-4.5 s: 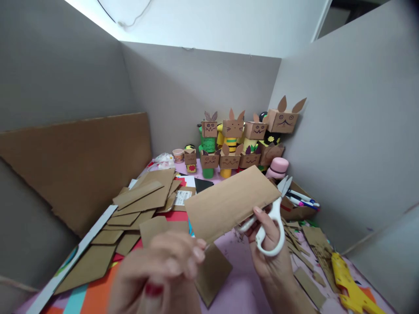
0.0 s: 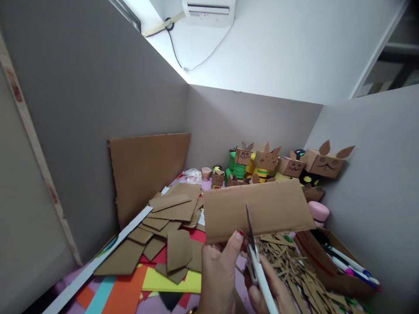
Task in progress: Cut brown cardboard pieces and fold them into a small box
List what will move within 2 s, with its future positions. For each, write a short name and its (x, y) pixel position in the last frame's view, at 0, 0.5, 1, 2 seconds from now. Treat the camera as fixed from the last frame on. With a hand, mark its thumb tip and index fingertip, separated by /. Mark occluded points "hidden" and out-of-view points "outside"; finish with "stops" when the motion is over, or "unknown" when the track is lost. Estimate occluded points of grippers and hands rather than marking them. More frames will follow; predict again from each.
left hand: (242, 231)/(236, 222) (243, 231)/(237, 220) (242, 230)/(240, 223) (242, 230)/(242, 230)

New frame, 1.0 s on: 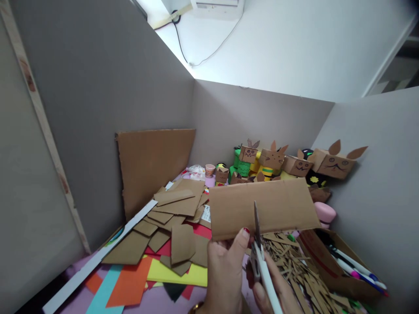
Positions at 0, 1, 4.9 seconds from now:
long brown cardboard rectangle: (263, 208) (263, 208) (272, 215)
left hand: (248, 226)/(245, 220) (248, 227)/(247, 227) (235, 214)/(231, 202)

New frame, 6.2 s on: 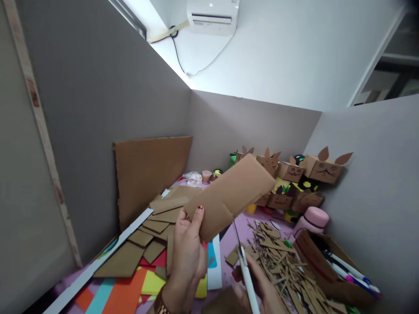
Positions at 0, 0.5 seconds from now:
white-handled scissors: (243, 261) (311, 257)
long brown cardboard rectangle: (228, 197) (263, 219)
left hand: (205, 205)/(199, 197) (268, 253)/(258, 239)
right hand: (236, 282)/(239, 254) (283, 256)/(292, 239)

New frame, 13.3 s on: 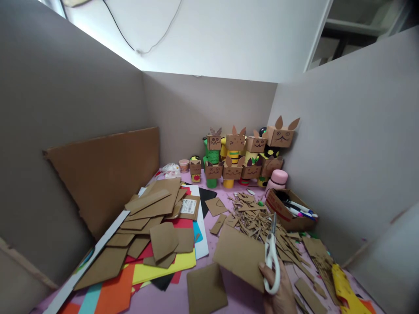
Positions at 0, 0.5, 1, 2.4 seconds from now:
long brown cardboard rectangle: (241, 256) (242, 256) hidden (249, 251)
small brown cardboard square: (216, 207) (216, 207) (219, 206) (230, 245)

